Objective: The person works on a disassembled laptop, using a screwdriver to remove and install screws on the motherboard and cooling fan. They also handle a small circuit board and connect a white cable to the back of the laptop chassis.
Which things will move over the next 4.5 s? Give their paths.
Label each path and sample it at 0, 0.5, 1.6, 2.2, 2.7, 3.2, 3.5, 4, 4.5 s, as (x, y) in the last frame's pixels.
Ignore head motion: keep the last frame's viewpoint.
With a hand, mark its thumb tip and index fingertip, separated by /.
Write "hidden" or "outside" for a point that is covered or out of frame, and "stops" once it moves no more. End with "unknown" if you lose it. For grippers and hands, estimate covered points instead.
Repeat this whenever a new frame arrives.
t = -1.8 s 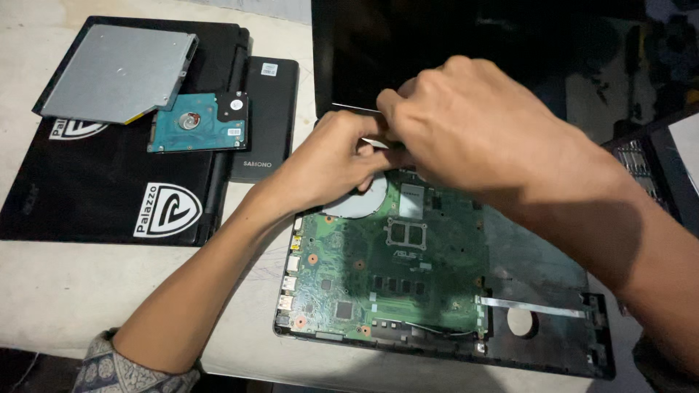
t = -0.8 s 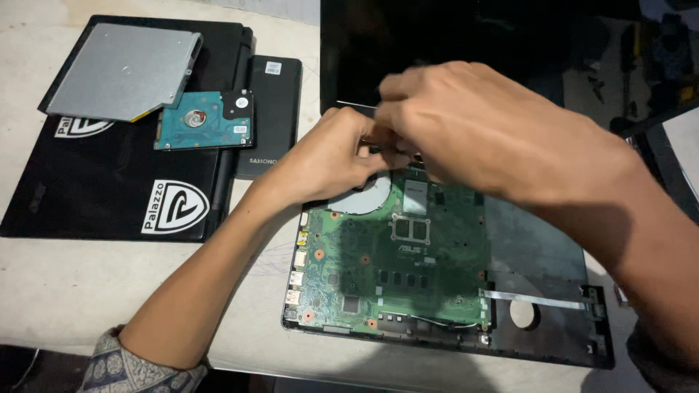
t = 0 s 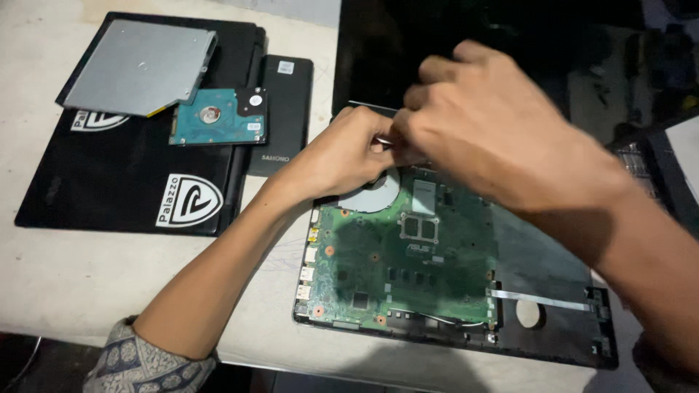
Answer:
black precision screwdriver: hidden hidden (679, 171) outside outside outside outside (582, 386) outside
left hand: (423, 155)/(382, 164) (396, 153)/(408, 147) (375, 130)/(402, 143) (395, 125)/(422, 141) outside outside outside outside outside
right hand: (418, 141)/(434, 145) (432, 132)/(440, 145) outside outside outside outside outside/(688, 371) outside/(550, 370) outside

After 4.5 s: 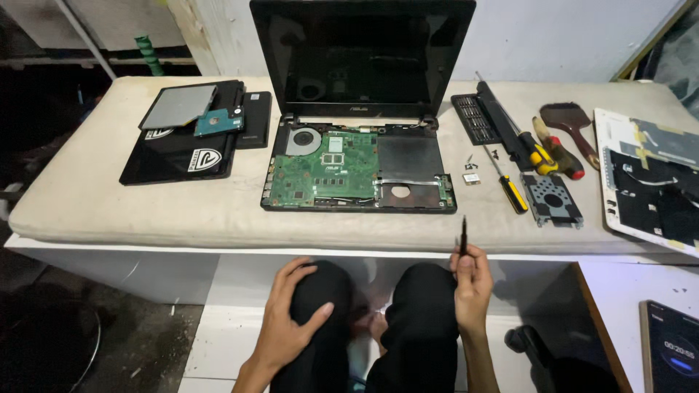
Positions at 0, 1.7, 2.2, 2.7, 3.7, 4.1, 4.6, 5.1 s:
black precision screwdriver: (463, 240) (463, 138) (505, 161) (455, 138) (423, 125) stops
left hand: (328, 303)/(316, 271) (319, 135)/(316, 134) (285, 101)/(287, 112) (308, 122)/(316, 113) (295, 132)/(308, 118) (296, 132)/(309, 120) (297, 132)/(304, 122) (292, 132)/(301, 122)
right hand: (466, 257)/(458, 251) (475, 148)/(474, 146) (518, 175)/(519, 174) (462, 151)/(463, 147) (357, 133)/(322, 124) (328, 126)/(321, 121) (327, 127)/(322, 128) (331, 134)/(316, 126)

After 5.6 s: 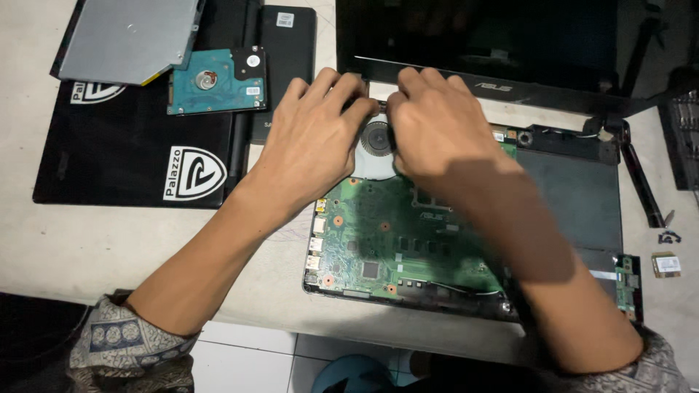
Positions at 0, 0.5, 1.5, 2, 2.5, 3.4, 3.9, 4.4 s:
left hand: (344, 124)/(365, 108) (342, 133)/(367, 109) (388, 141)/(398, 117) (390, 145)/(403, 124) (392, 144)/(402, 122) (386, 145)/(382, 129) (380, 139)/(399, 120) (373, 138)/(400, 118)
right hand: (403, 140)/(404, 114) (407, 145)/(401, 115) (428, 133)/(426, 134) (453, 133)/(437, 104) (416, 121)/(434, 109) (419, 112)/(422, 116) (411, 143)/(413, 152) (424, 142)/(417, 137)

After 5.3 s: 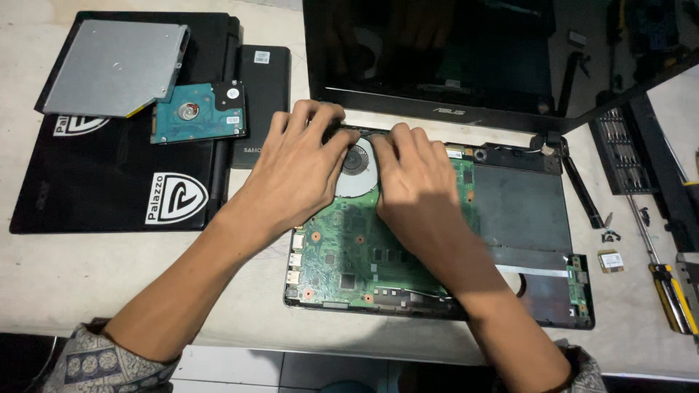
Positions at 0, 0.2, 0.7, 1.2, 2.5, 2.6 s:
left hand: (345, 152)/(351, 135) (362, 153)/(370, 130) (367, 147)/(361, 135) (364, 124)/(365, 124) (253, 52)/(256, 48) (267, 49)/(270, 50)
right hand: (392, 169)/(376, 142) (385, 165)/(389, 156) (646, 246)/(637, 237) (672, 325)/(670, 319) (579, 303)/(612, 292) (571, 304)/(605, 288)

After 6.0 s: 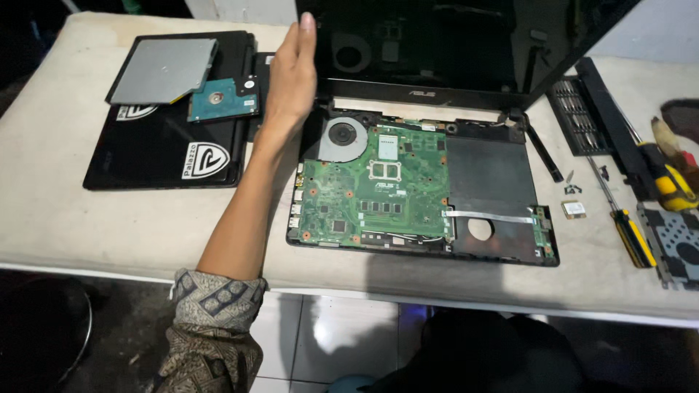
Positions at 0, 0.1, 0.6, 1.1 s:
left hand: (306, 21)/(317, 51) (307, 22)/(322, 33) (307, 22)/(317, 49) (307, 22)/(312, 15)

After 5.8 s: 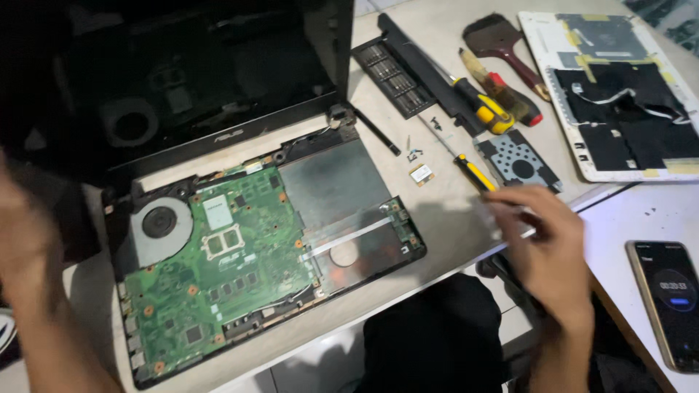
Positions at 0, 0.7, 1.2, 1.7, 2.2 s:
small circuit board with white label: (421, 174) (447, 204) (415, 238) (469, 222) (469, 139)
ASUS laptop with exposed motherboard: (246, 183) (246, 183) (230, 165) (236, 175) (240, 178)
left hand: outside/(36, 150) outside/(2, 176) outside outside/(20, 104) (70, 156)/(53, 133)
right hand: (495, 206)/(485, 199) (442, 203)/(438, 197) (413, 244)/(411, 247) (469, 231)/(461, 227) (468, 137)/(453, 137)

